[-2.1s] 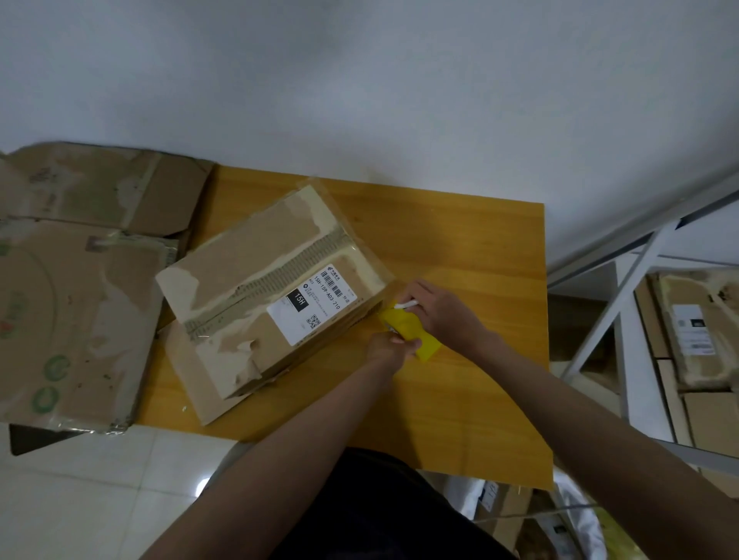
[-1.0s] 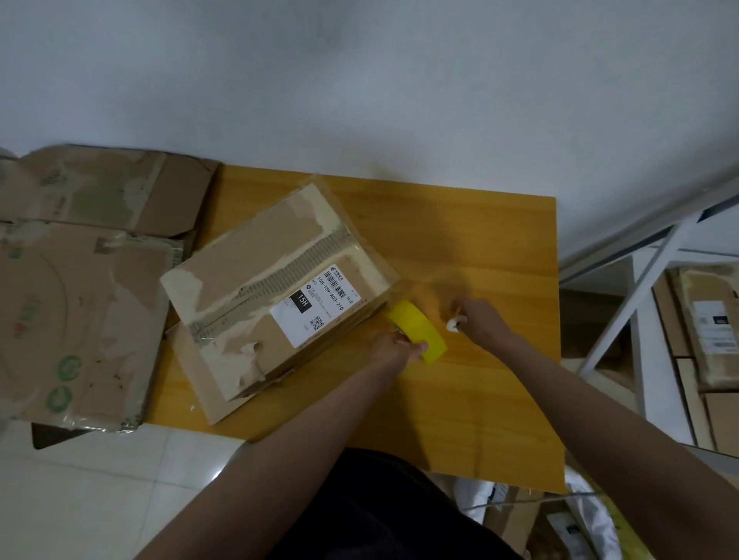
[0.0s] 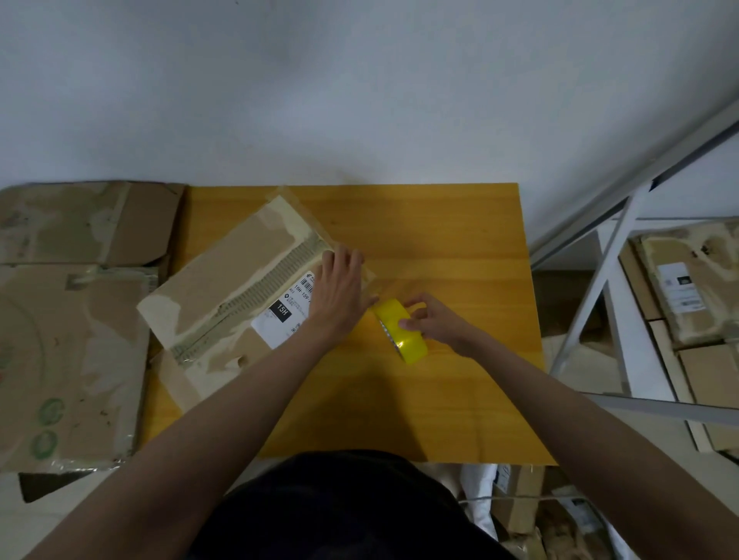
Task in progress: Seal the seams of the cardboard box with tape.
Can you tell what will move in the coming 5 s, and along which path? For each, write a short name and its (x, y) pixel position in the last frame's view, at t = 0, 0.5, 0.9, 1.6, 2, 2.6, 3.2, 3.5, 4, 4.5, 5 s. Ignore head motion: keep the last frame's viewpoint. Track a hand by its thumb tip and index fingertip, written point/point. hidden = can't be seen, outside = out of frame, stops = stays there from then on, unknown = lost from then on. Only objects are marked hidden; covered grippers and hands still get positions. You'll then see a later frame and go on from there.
yellow tape roll: (401, 330) (406, 339) (399, 326) (392, 306) (399, 322) (391, 348) (400, 356) (402, 354) (404, 364) (395, 352) (389, 356)
left hand: (376, 298)/(356, 265) (381, 304)/(373, 264) (396, 338)/(393, 287) (372, 270)/(379, 268) (372, 289)/(385, 275) (349, 282)/(356, 276) (394, 322)/(392, 306) (402, 348)/(394, 307) (395, 338)/(394, 314) (373, 323)/(362, 305) (374, 336)/(360, 315)
right hand: (399, 326)/(404, 310) (407, 342)/(413, 323) (400, 331)/(409, 309) (392, 313)/(406, 289) (398, 308)/(406, 288) (394, 335)/(400, 329) (403, 340)/(406, 331) (394, 334)/(405, 326) (396, 321)/(406, 332) (389, 347)/(397, 314) (387, 353)/(396, 334)

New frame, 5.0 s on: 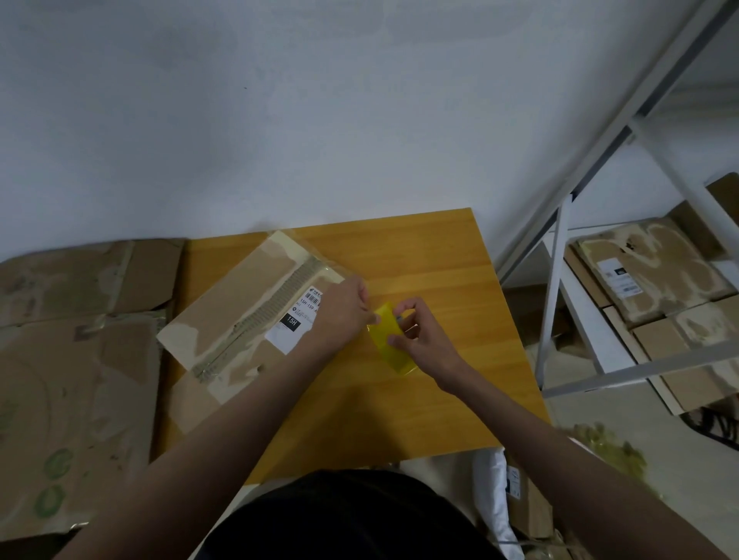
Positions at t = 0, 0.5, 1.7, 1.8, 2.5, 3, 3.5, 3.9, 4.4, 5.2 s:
yellow tape roll: (393, 338) (403, 364) (392, 363) stops
left hand: (378, 322)/(365, 304) (337, 310)/(346, 307) (286, 242)/(281, 228) (279, 239)/(277, 229) (277, 234)/(283, 233) (279, 234)/(283, 228) (318, 258)/(321, 258) (310, 249)/(308, 251) (293, 247)/(288, 242) (325, 266)/(327, 264)
right hand: (391, 335)/(396, 316) (396, 375)/(395, 358) (356, 291)/(361, 291) (356, 290)/(361, 292) (358, 284)/(361, 281) (358, 282)/(363, 282) (331, 270)/(324, 260) (343, 277)/(339, 275) (355, 284)/(350, 283) (358, 286)/(354, 283)

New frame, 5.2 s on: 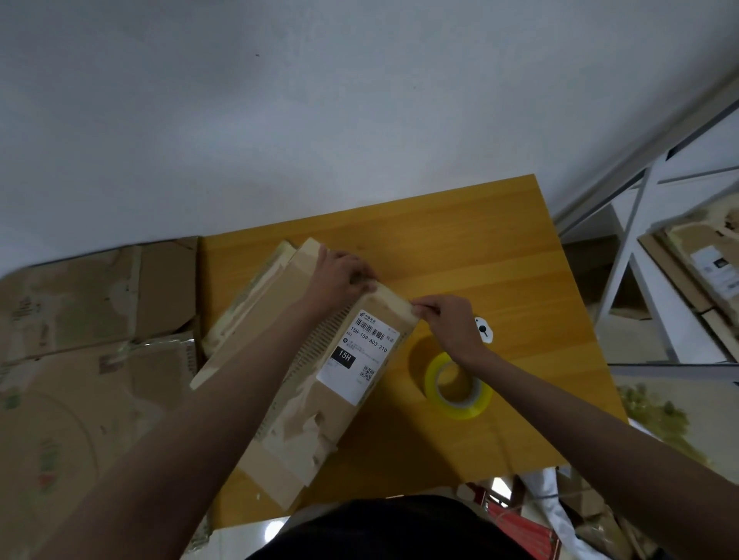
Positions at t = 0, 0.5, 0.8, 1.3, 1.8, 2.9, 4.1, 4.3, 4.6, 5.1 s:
cardboard box with white shipping label: (303, 364) (303, 365) (302, 365) (301, 365) (311, 371) (341, 332) (380, 309) stops
yellow tape roll: (458, 384) (458, 384) (458, 384) (458, 384) (457, 382) (451, 303) (308, 356) (293, 377) (290, 378) (281, 365)
left hand: (374, 281)/(375, 277) (375, 279)/(386, 277) (389, 284)/(388, 286) (389, 285)/(390, 289) (355, 329)/(356, 321) (327, 384)/(277, 334) (249, 285)/(247, 291) (255, 299)/(242, 307) (237, 269)/(225, 279) (270, 279)/(253, 278)
right hand: (418, 306)/(411, 301) (414, 306)/(422, 317) (411, 307)/(415, 320) (438, 326)/(441, 341) (471, 420)/(464, 396) (468, 344)/(471, 332) (309, 350)/(321, 354) (273, 354)/(286, 359) (250, 337)/(268, 351) (255, 336)/(259, 352)

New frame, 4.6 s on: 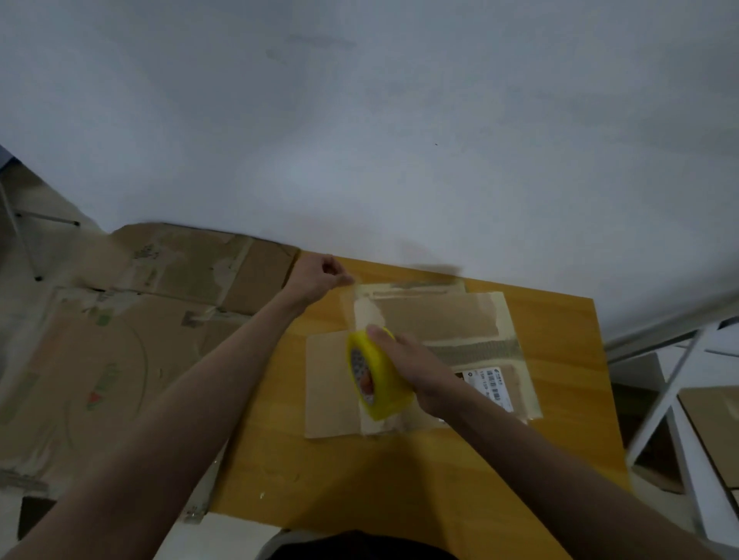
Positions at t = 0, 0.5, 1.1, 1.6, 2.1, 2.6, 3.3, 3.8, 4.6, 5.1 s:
yellow tape roll: (379, 373) (367, 359) (363, 351) (358, 354) (367, 385) (371, 403) (357, 395) (355, 433) (376, 458) (376, 473)
left hand: (355, 278)/(345, 281) (364, 297)/(353, 292) (363, 300)/(352, 296) (332, 310)/(367, 298) (331, 325)/(368, 308) (335, 350)/(372, 331) (321, 338)/(367, 311) (318, 357)/(368, 322) (317, 378)/(370, 336) (318, 392)/(371, 340)
right hand: (367, 327)/(364, 347) (359, 331)/(351, 347) (358, 321)/(346, 342) (355, 328)/(345, 342) (359, 358)/(354, 367) (361, 367)/(353, 384) (353, 367)/(344, 379) (352, 392)/(342, 406) (368, 409)/(361, 427) (363, 435)/(358, 453)

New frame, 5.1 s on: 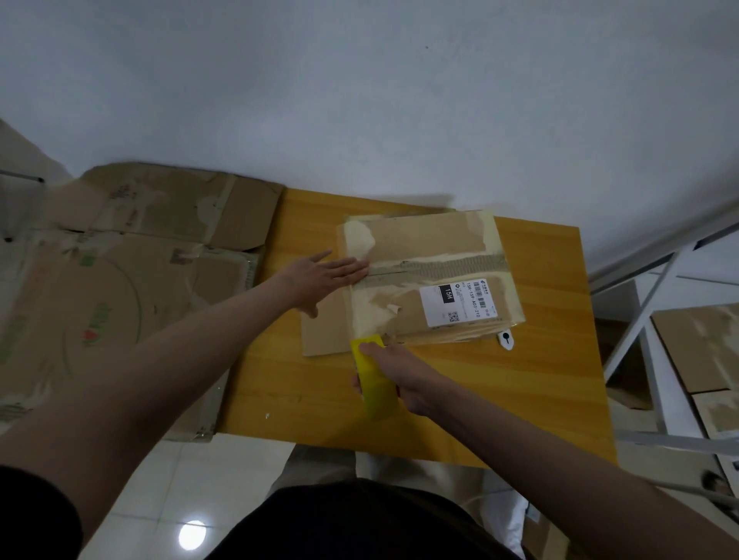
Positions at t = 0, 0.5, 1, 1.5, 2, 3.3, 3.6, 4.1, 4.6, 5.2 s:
small white oval cutter: (506, 338) (506, 338) (506, 338) (506, 338) (506, 338) (507, 334) (505, 346) (513, 303) (388, 332) (371, 348)
left hand: (315, 315)/(364, 263) (315, 312)/(365, 263) (379, 315)/(354, 251) (376, 311)/(351, 246) (375, 309)/(352, 245) (376, 316)/(363, 256) (379, 316)/(367, 264) (368, 351)/(343, 328) (372, 369)/(348, 373) (373, 374)/(344, 369)
right hand: (361, 344)/(357, 363) (356, 354)/(356, 356) (359, 358)/(352, 369) (360, 345)/(352, 365) (364, 351)/(354, 378) (510, 339)/(504, 329) (510, 342)/(504, 335) (509, 296)/(498, 294) (383, 332)/(372, 326) (380, 342)/(365, 342)

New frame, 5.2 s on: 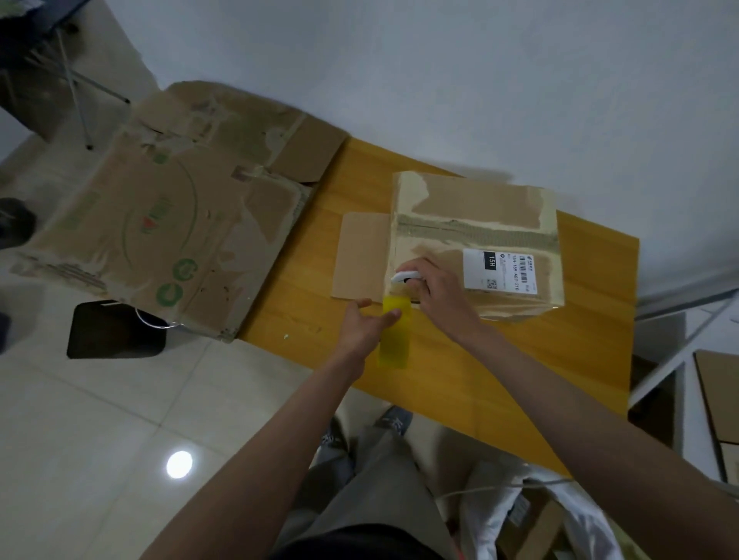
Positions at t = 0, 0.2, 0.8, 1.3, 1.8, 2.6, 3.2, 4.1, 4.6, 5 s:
yellow tape roll: (395, 331) (394, 332) (397, 332) (394, 328) (394, 326) (382, 335) (389, 341) (391, 356) (382, 326) (394, 309)
small white oval cutter: (406, 276) (408, 283) (412, 290) (471, 346) (488, 373) (488, 373) (488, 373) (488, 373) hidden hidden
left hand: (400, 308)/(371, 302) (401, 309)/(372, 303) (403, 309)/(374, 303) (400, 307)/(372, 299) (403, 305)/(374, 296) (393, 293)/(386, 295) (389, 299)/(382, 299) (374, 303)/(367, 290) (392, 290)/(396, 280) (418, 278)/(403, 268)
right hand: (414, 279)/(399, 276) (411, 286)/(403, 285) (415, 291)/(407, 288) (474, 345)/(467, 339) (444, 324)/(439, 332) (398, 308)/(386, 319) (398, 315)/(389, 326) (399, 337)/(391, 347) (382, 324)/(380, 315) (390, 318)/(393, 292)

